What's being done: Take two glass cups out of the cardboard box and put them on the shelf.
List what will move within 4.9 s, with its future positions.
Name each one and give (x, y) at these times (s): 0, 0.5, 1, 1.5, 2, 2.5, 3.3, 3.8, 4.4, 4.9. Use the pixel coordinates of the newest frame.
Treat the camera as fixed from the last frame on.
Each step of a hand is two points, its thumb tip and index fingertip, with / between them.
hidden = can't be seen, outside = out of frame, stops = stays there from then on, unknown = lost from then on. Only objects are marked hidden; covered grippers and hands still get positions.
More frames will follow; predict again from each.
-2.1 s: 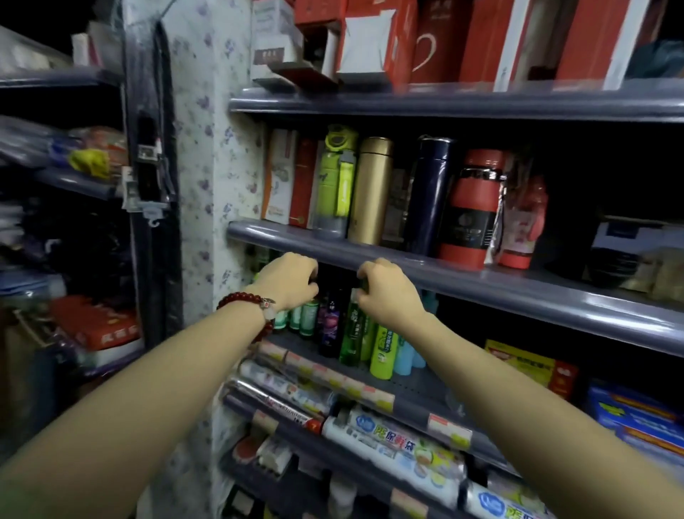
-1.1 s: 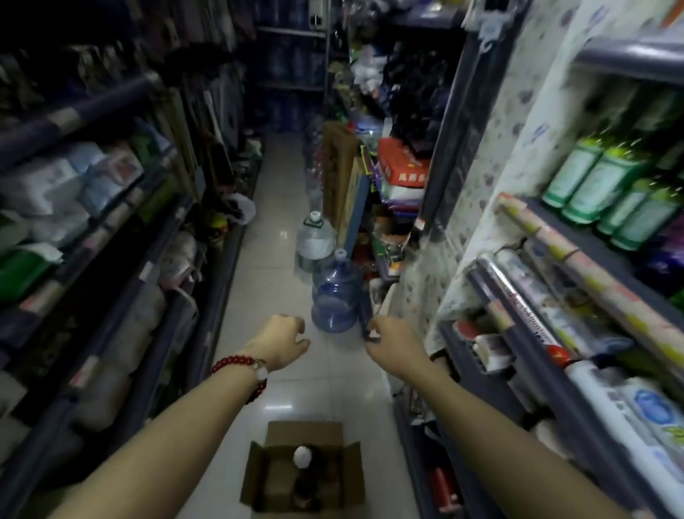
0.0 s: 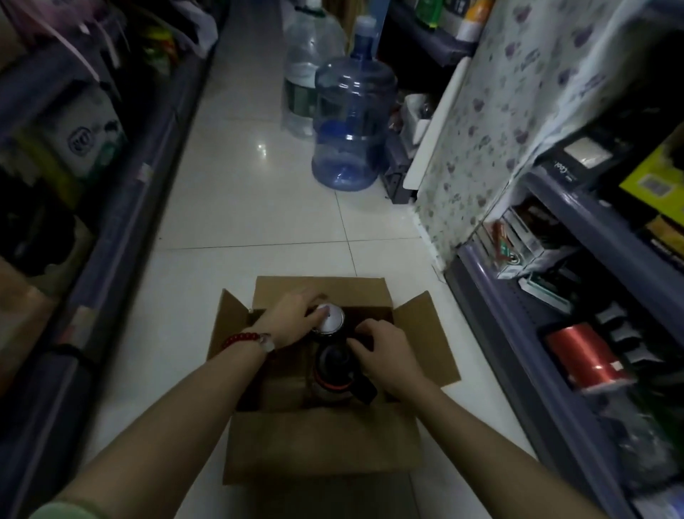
slim glass bottle with silver lid: (328, 323) (321, 326) (312, 327) (315, 338) (324, 279) outside hidden hidden hidden hidden
leaf-print clear bottle with orange lid: (335, 372) (331, 373) (337, 370) (357, 357) (391, 297) outside hidden hidden hidden hidden
left hand: (328, 307)/(327, 295) (331, 327)/(335, 298) (329, 330)/(324, 292) (332, 327)/(320, 290) (346, 253)/(325, 211) outside unknown
right hand: (348, 337)/(354, 327) (322, 354)/(329, 336) (316, 371)/(336, 333) (345, 352)/(359, 317) (378, 276)/(399, 236) unknown

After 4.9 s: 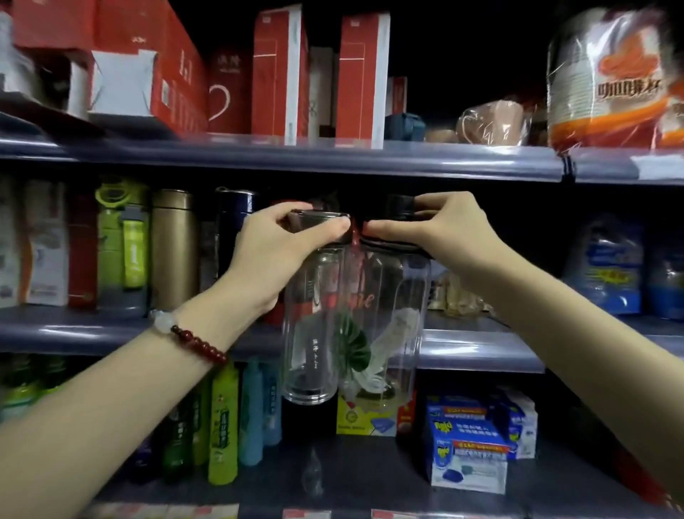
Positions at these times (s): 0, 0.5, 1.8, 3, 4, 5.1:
slim glass bottle with silver lid: (315, 308) (378, 253) (374, 265) (355, 264) (347, 263) (347, 261)
leaf-print clear bottle with orange lid: (383, 312) (435, 257) (421, 268) (402, 265) (400, 265) (395, 263)
left hand: (351, 224)/(334, 217) (427, 203)/(388, 165) (405, 246)/(372, 211) (375, 294)/(342, 260) (365, 299)/(337, 272) (314, 328)/(315, 320)
right hand: (365, 224)/(393, 203) (448, 188)/(465, 173) (416, 245)/(438, 222) (380, 273)/(422, 249) (385, 298)/(399, 274) (388, 311)/(410, 305)

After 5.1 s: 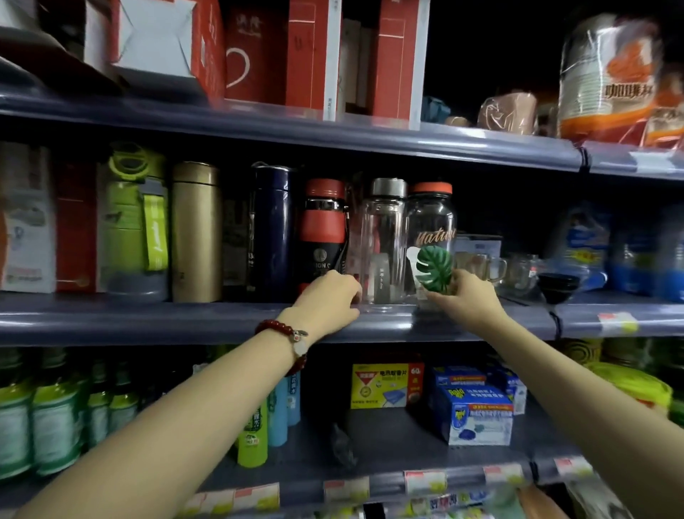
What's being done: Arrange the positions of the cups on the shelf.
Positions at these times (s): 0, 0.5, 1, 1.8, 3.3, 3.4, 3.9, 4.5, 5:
left hand: (356, 308)/(353, 301) (274, 282)/(276, 282) (281, 276)/(242, 244) (295, 280)/(257, 257) (196, 303)/(196, 287) (171, 295)/(172, 275) (131, 279)/(99, 243) (165, 273)/(125, 263) (161, 272)/(131, 255)
right hand: (424, 290)/(440, 284) (359, 284)/(369, 269) (300, 275)/(334, 263) (296, 277)/(336, 261) (308, 329)/(310, 319) (281, 326)/(285, 314) (172, 272)/(212, 237) (165, 280)/(216, 255) (171, 284)/(220, 253)

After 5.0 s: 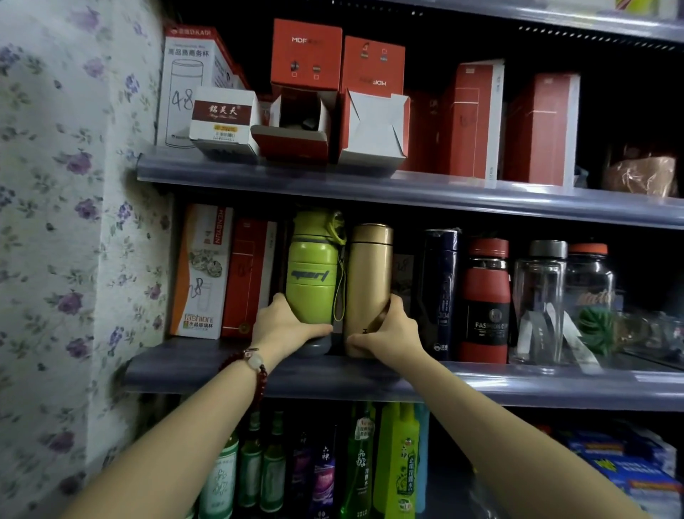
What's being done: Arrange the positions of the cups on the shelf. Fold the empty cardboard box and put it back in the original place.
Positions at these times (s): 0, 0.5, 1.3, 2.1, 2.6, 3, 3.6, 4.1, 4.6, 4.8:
lime green sports bottle: (314, 280) (330, 278) (328, 281) (327, 279) (327, 279) (327, 279) hidden hidden hidden hidden
gold vacuum flask: (368, 289) (382, 291) (381, 290) (382, 286) (382, 286) (382, 286) hidden hidden hidden hidden
left hand: (334, 325)/(296, 307) (351, 340)/(315, 299) (336, 342)/(296, 327) (324, 374)/(301, 364) outside unknown
right hand: (347, 338)/(380, 307) (361, 338)/(393, 309) (378, 349)/(395, 337) (392, 368)/(384, 359) (340, 501)/(322, 477) outside outside outside unknown

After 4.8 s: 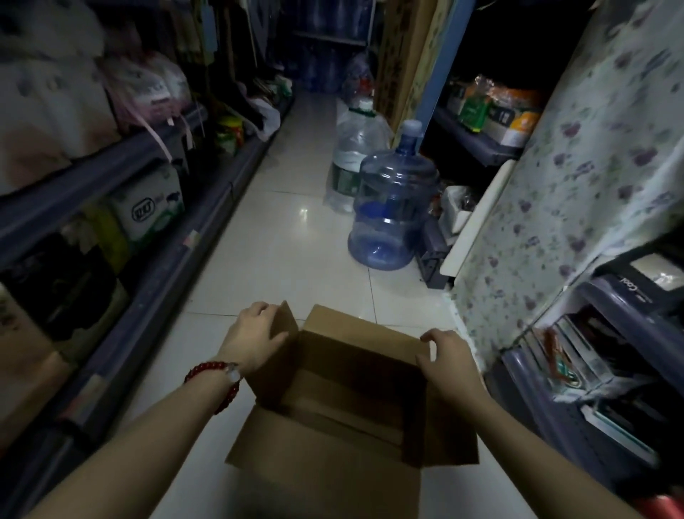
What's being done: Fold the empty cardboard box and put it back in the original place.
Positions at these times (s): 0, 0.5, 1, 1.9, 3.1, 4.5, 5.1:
brown cardboard box: (347, 407) (345, 413) (342, 415) (346, 417) (347, 430) (344, 433) (348, 416)
left hand: (287, 330)/(279, 305) (311, 356)/(307, 321) (325, 392)/(319, 370) (332, 393)/(322, 382) (320, 400)/(318, 391) (317, 432)/(310, 379) (318, 394)/(316, 367)
right hand: (421, 348)/(421, 337) (430, 382)/(451, 354) (388, 366)/(386, 351) (384, 379)/(410, 342) (393, 390)/(400, 371) (406, 383)/(404, 385) (379, 427)/(398, 383)

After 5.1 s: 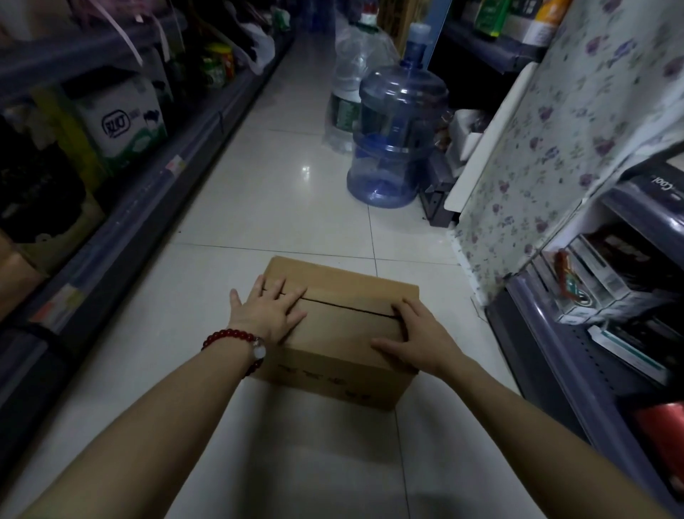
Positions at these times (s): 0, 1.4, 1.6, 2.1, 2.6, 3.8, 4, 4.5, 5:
brown cardboard box: (338, 330) hidden hidden hidden outside outside outside (284, 60) (285, 106)

